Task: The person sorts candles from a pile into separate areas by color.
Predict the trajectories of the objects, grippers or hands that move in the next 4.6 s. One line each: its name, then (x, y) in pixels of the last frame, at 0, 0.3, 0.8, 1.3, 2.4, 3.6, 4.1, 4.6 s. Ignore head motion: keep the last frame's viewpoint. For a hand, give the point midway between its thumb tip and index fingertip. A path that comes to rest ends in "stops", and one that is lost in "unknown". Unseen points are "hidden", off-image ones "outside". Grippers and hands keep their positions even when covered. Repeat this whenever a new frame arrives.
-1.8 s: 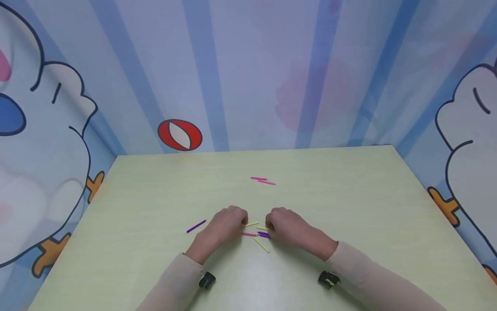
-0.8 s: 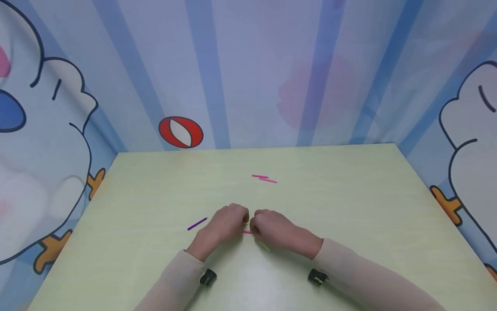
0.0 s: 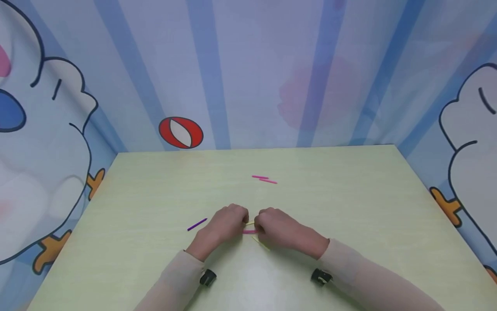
pink candle: (251, 232) (254, 226) (260, 212) (264, 195) (268, 185) stops
right hand: (259, 226) (264, 222) (268, 210) (270, 196) (271, 182) stops

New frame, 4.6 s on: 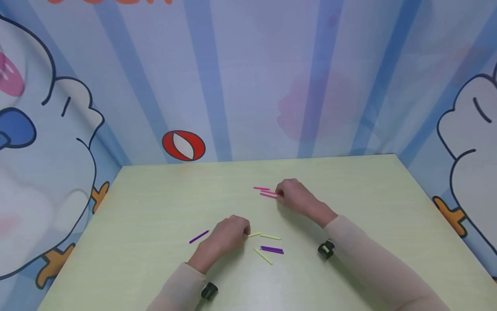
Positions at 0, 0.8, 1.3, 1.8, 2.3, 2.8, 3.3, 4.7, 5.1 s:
purple candle: (272, 248) (272, 248) (272, 248) (272, 248) (272, 248) (272, 248) (272, 248) (259, 244) (255, 237)
purple candle: (272, 251) (272, 251) (272, 251) (272, 251) (272, 251) (272, 251) (272, 251) (259, 247) (257, 243)
left hand: (247, 229) (247, 229) (247, 229) (247, 228) (247, 229) (247, 227) (259, 233) (250, 235) (245, 231)
right hand: (274, 193) (273, 206) (272, 216) (271, 228) (274, 234) stops

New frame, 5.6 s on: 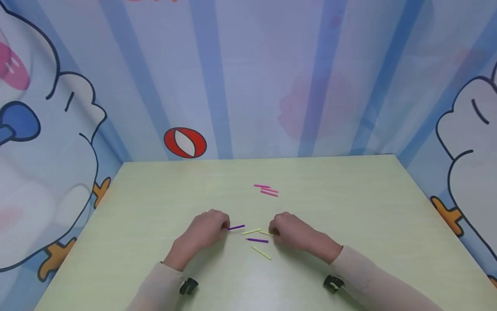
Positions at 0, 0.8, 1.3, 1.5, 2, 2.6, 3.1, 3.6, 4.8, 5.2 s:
purple candle: (235, 227) (204, 224) (195, 229) stops
left hand: (229, 224) (202, 224) (193, 227) (194, 227) (195, 227) (205, 217) (221, 215) (245, 223) (256, 229) (256, 231)

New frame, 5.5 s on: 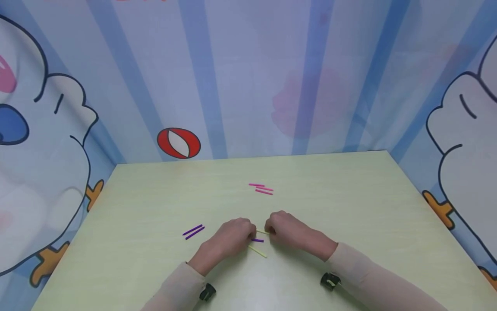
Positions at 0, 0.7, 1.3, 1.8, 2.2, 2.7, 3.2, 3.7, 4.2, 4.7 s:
purple candle: (255, 240) (255, 240) (249, 237) (233, 231) (224, 230) (212, 232) (204, 233) (199, 234) stops
left hand: (251, 231) (251, 232) (243, 229) (230, 226) (221, 226) (210, 228) (203, 230) (198, 231) stops

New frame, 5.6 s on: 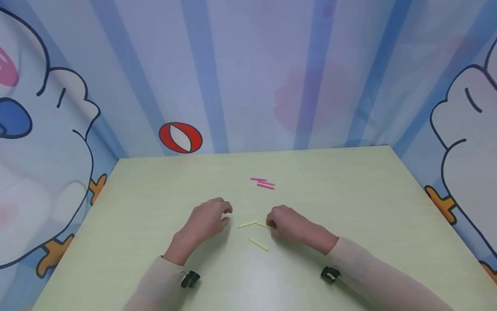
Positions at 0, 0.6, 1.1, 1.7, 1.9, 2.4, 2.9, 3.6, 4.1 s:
yellow candle: (264, 225) (264, 225) (264, 225) (264, 225) (264, 225) (264, 225) (264, 227) (273, 225) (284, 220)
left hand: (231, 212) (244, 212) (252, 212) (253, 215) (253, 215) (252, 218) stops
right hand: (273, 223) (273, 223) (272, 223) (272, 223) (272, 223) (273, 223) (273, 224) (280, 222) (289, 218)

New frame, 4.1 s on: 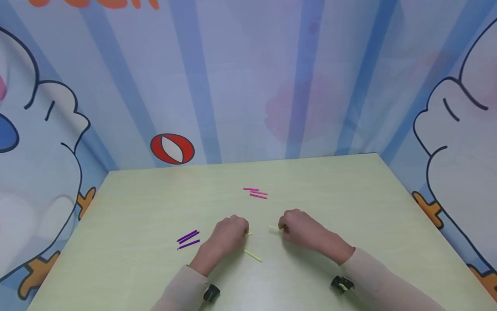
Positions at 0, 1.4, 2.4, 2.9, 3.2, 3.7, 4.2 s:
yellow candle: (276, 228) (312, 225) (319, 224) stops
right hand: (281, 226) (312, 223) (317, 225) (311, 213) (301, 211) (282, 216) (269, 226)

